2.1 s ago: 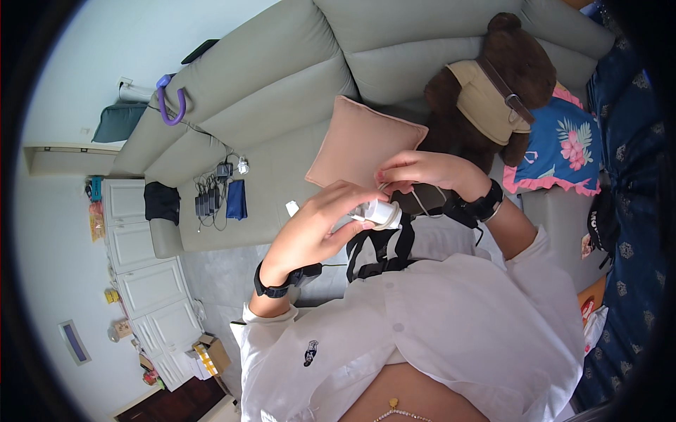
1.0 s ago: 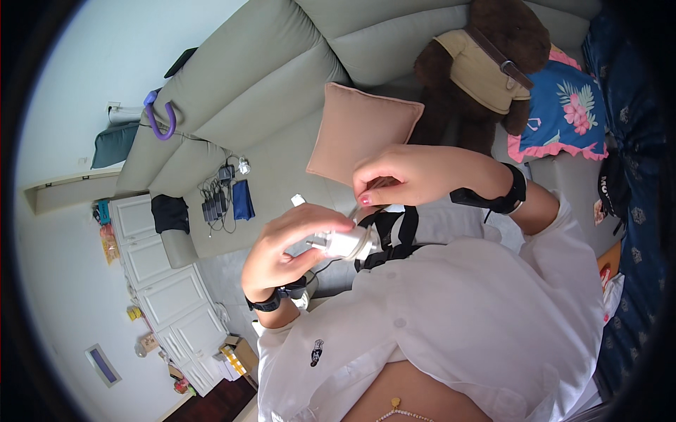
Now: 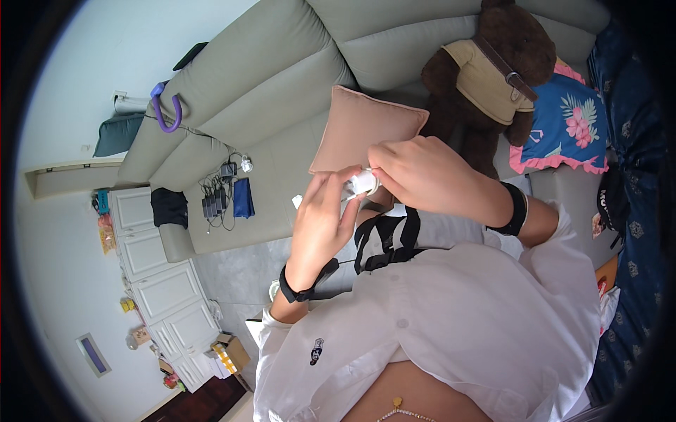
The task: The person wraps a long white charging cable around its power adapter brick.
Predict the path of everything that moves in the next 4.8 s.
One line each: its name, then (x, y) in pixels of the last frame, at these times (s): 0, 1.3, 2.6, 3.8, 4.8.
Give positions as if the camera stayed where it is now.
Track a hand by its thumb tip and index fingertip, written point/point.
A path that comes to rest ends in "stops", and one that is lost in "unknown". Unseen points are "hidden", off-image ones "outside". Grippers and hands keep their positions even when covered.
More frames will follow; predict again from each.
white charger with cable: (363, 183) (348, 165) (363, 165) (371, 184) (347, 151)
left hand: (358, 195)/(353, 174) (344, 178)/(338, 162) (349, 174)/(356, 161) (371, 195)/(367, 174) (337, 161)/(339, 147)
right hand: (383, 170)/(392, 167) (361, 189)/(358, 202) (380, 176)/(376, 195) (391, 168)/(397, 167) (367, 176)/(359, 172)

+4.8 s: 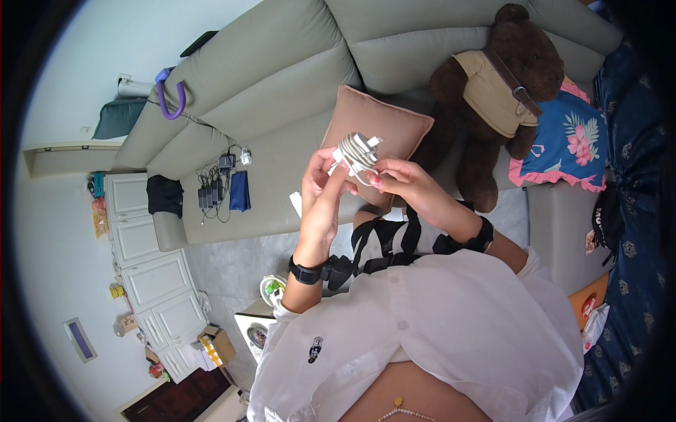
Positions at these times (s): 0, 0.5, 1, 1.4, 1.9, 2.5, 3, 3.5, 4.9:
white charger with cable: (356, 153) (374, 175) (365, 159) (369, 169) (373, 169) (371, 172) (362, 168) (359, 166) (369, 169)
left hand: (346, 162)/(348, 149) (361, 180)/(362, 162) (354, 162)/(350, 139) (354, 162)/(364, 143) (378, 181)/(372, 152) (376, 179)/(371, 154) (364, 170)/(363, 155) (370, 173)/(365, 155) (381, 173)/(376, 158)
right hand: (374, 179)/(366, 175) (381, 183)/(373, 179) (383, 171)/(378, 145) (385, 171)/(369, 152) (386, 164)/(369, 160) (389, 166)/(371, 178) (389, 162)/(384, 173) (391, 160)/(388, 174) (390, 172)/(381, 165)

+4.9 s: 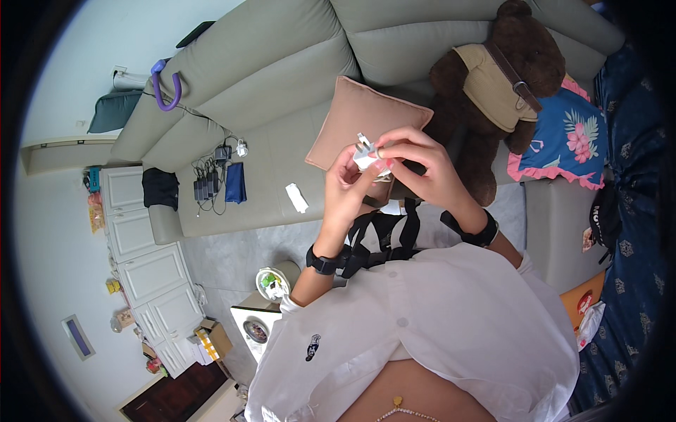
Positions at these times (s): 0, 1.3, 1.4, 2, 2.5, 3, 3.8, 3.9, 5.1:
white charger with cable: (369, 159) (374, 162) (371, 162) (374, 163) (363, 160) (375, 166) (364, 151) (370, 146) (226, 173)
left hand: (381, 164)/(376, 148) (392, 172)/(381, 152) (387, 172)/(378, 149) (385, 173)/(376, 151) (371, 165)/(363, 137) (375, 168)/(376, 145) (375, 162)/(359, 127) (380, 165)/(365, 126) (231, 177)/(227, 166)
right hand: (391, 163)/(382, 155) (388, 162)/(385, 150) (388, 160)/(383, 147) (381, 167)/(382, 151) (384, 178)/(384, 156) (393, 184)/(395, 170) (383, 178)/(381, 137) (386, 170)/(383, 133) (270, 184)/(267, 170)

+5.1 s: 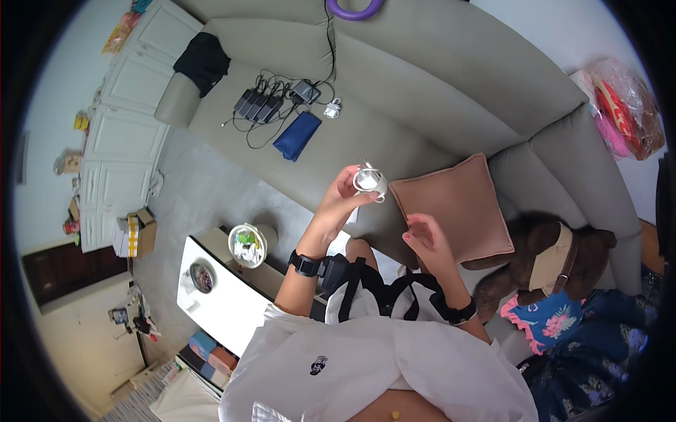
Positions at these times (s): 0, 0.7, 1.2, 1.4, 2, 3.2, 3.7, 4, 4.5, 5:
white charger with cable: (369, 181) (338, 115) (376, 143) (392, 160) (418, 195) (422, 190) (421, 186) (417, 183) (424, 186) (414, 196)
left hand: (375, 196)/(373, 173) (351, 140)/(359, 136) (390, 184)/(406, 169) (400, 195)/(416, 183) (414, 202)/(427, 208) (407, 196)/(424, 192) (399, 207)/(417, 194) (397, 202)/(415, 193) (400, 202)/(415, 193) (395, 222)/(414, 202)
right hand: (407, 240)/(411, 220) (404, 220)/(406, 212) (411, 195)/(417, 180) (420, 197)/(423, 188) (433, 211)/(431, 208) (397, 219)/(423, 202) (397, 223)/(422, 203) (397, 222)/(422, 199) (403, 222)/(427, 199) (403, 235)/(422, 207)

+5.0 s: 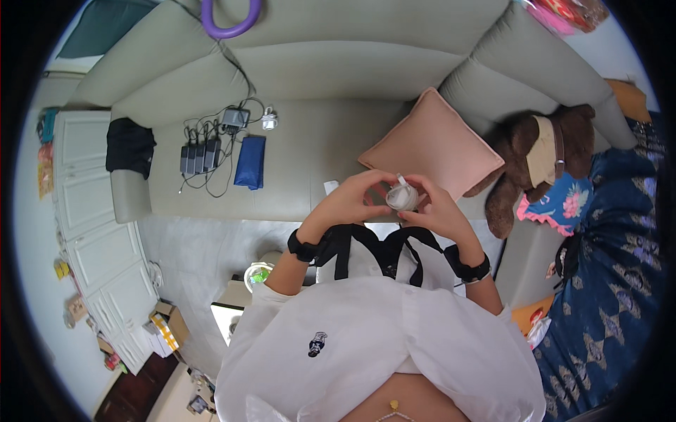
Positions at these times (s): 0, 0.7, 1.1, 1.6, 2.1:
white charger with cable: (402, 197) (308, 134) (269, 116) (278, 114) (278, 114)
left hand: (389, 208)/(396, 179) (328, 151)/(321, 146) (291, 125)/(280, 129) (306, 128)/(292, 136) (336, 195)/(334, 201)
right hand: (402, 215)/(406, 179) (413, 200)/(412, 183) (406, 219)/(403, 219) (412, 221)/(408, 220) (434, 213)/(426, 208)

